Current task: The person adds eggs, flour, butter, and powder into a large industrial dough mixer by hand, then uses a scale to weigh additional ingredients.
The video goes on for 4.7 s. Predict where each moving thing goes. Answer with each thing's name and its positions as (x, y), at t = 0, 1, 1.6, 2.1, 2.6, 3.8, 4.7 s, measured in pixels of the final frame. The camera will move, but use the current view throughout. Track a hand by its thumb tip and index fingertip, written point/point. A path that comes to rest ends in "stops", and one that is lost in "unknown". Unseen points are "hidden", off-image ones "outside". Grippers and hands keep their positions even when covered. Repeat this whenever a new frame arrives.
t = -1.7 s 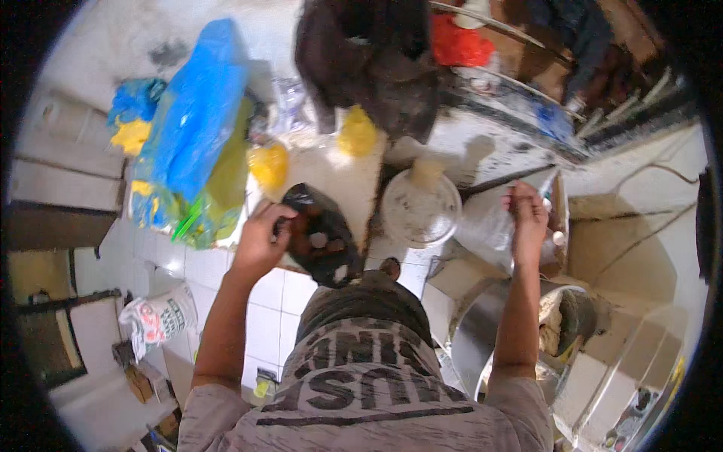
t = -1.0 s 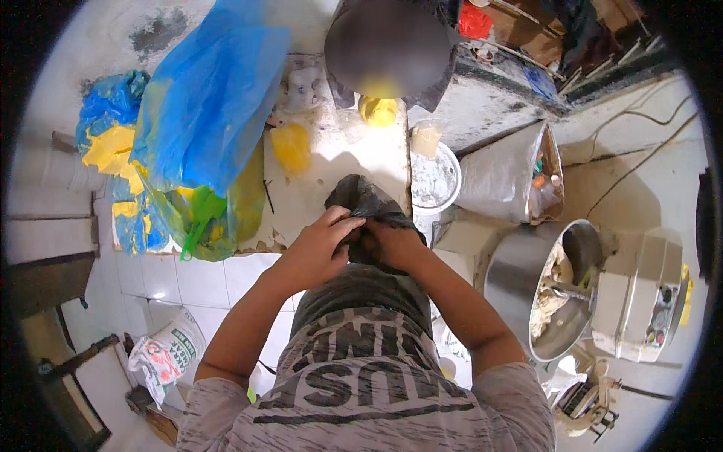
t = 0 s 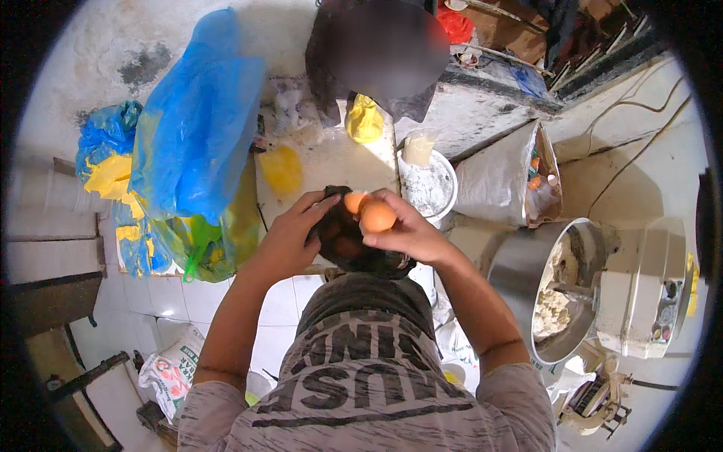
black plastic bag: (352, 240) (373, 202) (383, 213) (372, 217) (380, 226) (338, 221) (494, 70)
brown eggshells: (371, 211) (546, 177) (540, 185) hidden hidden hidden hidden
long dark brown cloth: (376, 62) (376, 62) (376, 62) (376, 62) (376, 62) (376, 62) outside
left hand: (313, 236)/(338, 197) (333, 246)/(344, 196) (336, 260)/(343, 213) (338, 255)/(352, 213) (330, 232)/(344, 191) (307, 227)/(322, 221) (393, 47)/(383, 30)
right hand: (366, 241)/(363, 205) (549, 176)/(550, 171) (555, 168)/(557, 168) (369, 243)/(362, 218) (488, 216)/(492, 185) (351, 226)/(346, 211) (486, 56)/(460, 45)

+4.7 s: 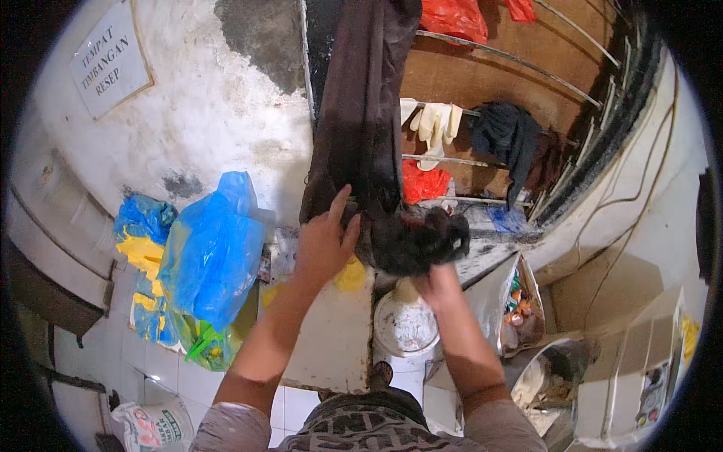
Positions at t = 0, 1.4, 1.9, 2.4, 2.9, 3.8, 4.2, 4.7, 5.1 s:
long dark brown cloth: (359, 124) (352, 131) (346, 91) (389, 179) (412, 212) stops
left hand: (353, 225)/(350, 207) (327, 238)/(329, 228) (320, 201)/(316, 191) (352, 201)/(355, 185) (413, 370)/(422, 362) (440, 392)/(441, 383) (449, 369)/(451, 362) (441, 363)/(444, 356) (465, 385)/(468, 378)
right hand: (423, 229)/(405, 219) (340, 211)/(335, 206) (357, 209)/(360, 203) (405, 301)/(409, 293) (517, 427)/(529, 421) (479, 427)/(479, 422) (489, 401)/(488, 400) (489, 401)/(496, 388) (534, 403)/(546, 408)

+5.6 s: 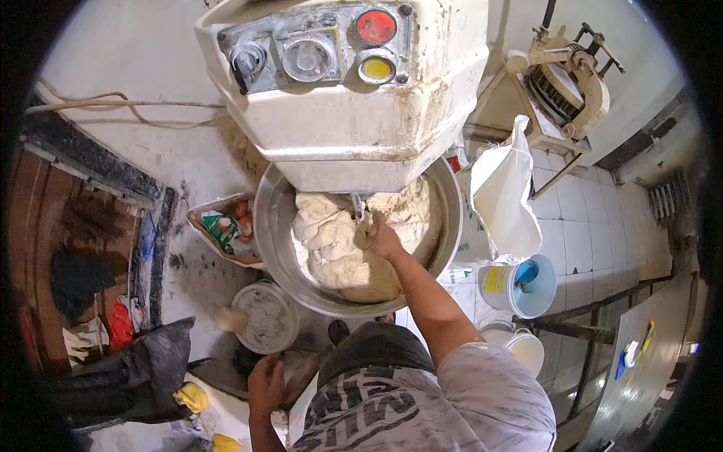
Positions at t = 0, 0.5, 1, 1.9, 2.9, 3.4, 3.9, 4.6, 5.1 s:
left hand: (281, 365)/(276, 356) (289, 378)/(286, 371) (288, 370)/(282, 360) (259, 370)/(256, 361) (273, 365)/(267, 357) (277, 372)/(271, 365) (290, 389)/(282, 381) (286, 381)/(279, 374) (288, 380)/(281, 373)
right hand: (361, 231)/(373, 209) (349, 242)/(362, 218) (378, 268)/(382, 262) (371, 243)/(376, 238) (373, 251)/(376, 248) (329, 257)/(337, 237) (380, 282)/(376, 275) (331, 257)/(329, 237) (374, 270)/(372, 267)

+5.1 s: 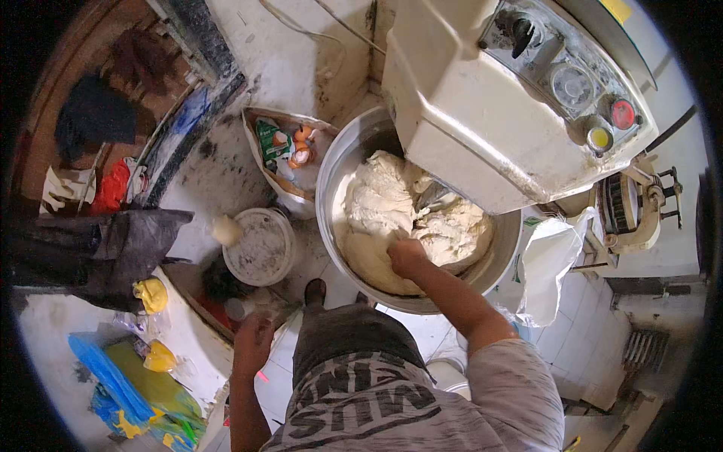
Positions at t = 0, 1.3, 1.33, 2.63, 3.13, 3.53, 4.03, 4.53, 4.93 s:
left hand: (271, 329)/(267, 318) (238, 283)/(239, 270) (241, 282)/(242, 269) (316, 253)/(334, 253) (460, 231)/(443, 232) (388, 208)/(391, 209) (429, 224)/(434, 219) (453, 230)/(449, 228) (407, 225)/(405, 209)
right hand: (400, 261)/(399, 258) (389, 241)/(406, 241) (387, 235)/(403, 236) (472, 239)/(436, 214) (464, 240)/(444, 227) (426, 244)/(428, 205) (420, 262)/(423, 251) (475, 238)/(447, 231) (502, 252)/(516, 235)

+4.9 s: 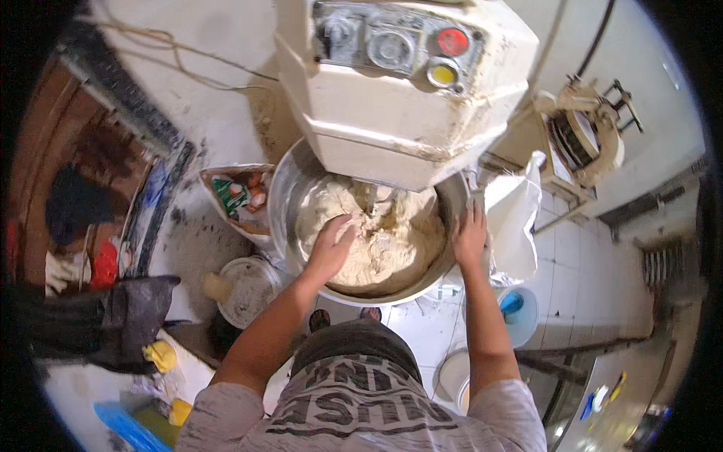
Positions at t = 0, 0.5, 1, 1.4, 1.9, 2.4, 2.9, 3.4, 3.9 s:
left hand: (351, 228)/(347, 216) (292, 248)/(296, 236) (265, 232)/(270, 223) (229, 246)/(233, 239) (211, 271)/(214, 264) (348, 224)/(358, 222) (373, 212)/(382, 221) (381, 222)/(390, 220) (389, 226)/(370, 203)
right hand: (457, 224)/(465, 204) (452, 253)/(473, 232) (402, 267)/(428, 254) (307, 274)/(319, 245) (275, 186)/(297, 167) (358, 219)/(355, 211) (439, 225)/(424, 207) (443, 234)/(422, 218) (403, 238)/(378, 215)

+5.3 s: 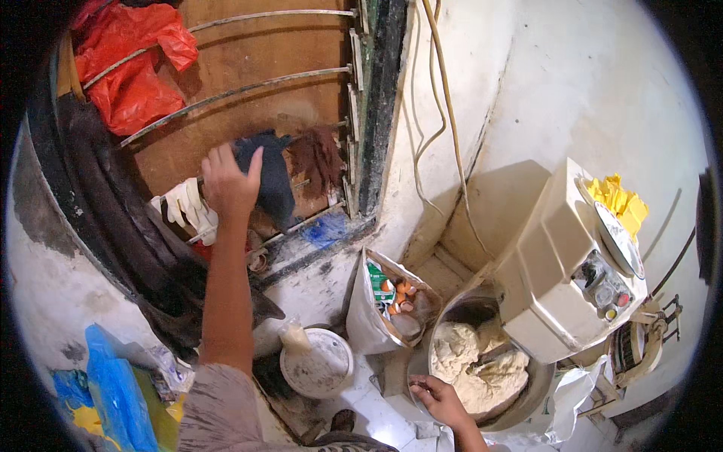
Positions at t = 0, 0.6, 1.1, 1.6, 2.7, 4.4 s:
dark navy rag: (267, 169) (295, 221) (369, 395) (427, 448) (402, 393) (269, 189)
left hand: (256, 153)/(240, 159) (234, 151)/(247, 136) (326, 351)/(328, 346) outside/(386, 441) (372, 373)/(351, 349) (276, 165)/(276, 150)
right hand: (412, 390)/(412, 381) (409, 355)/(403, 340) (362, 376)/(343, 366) outside/(430, 422) (483, 296)/(458, 250) outside

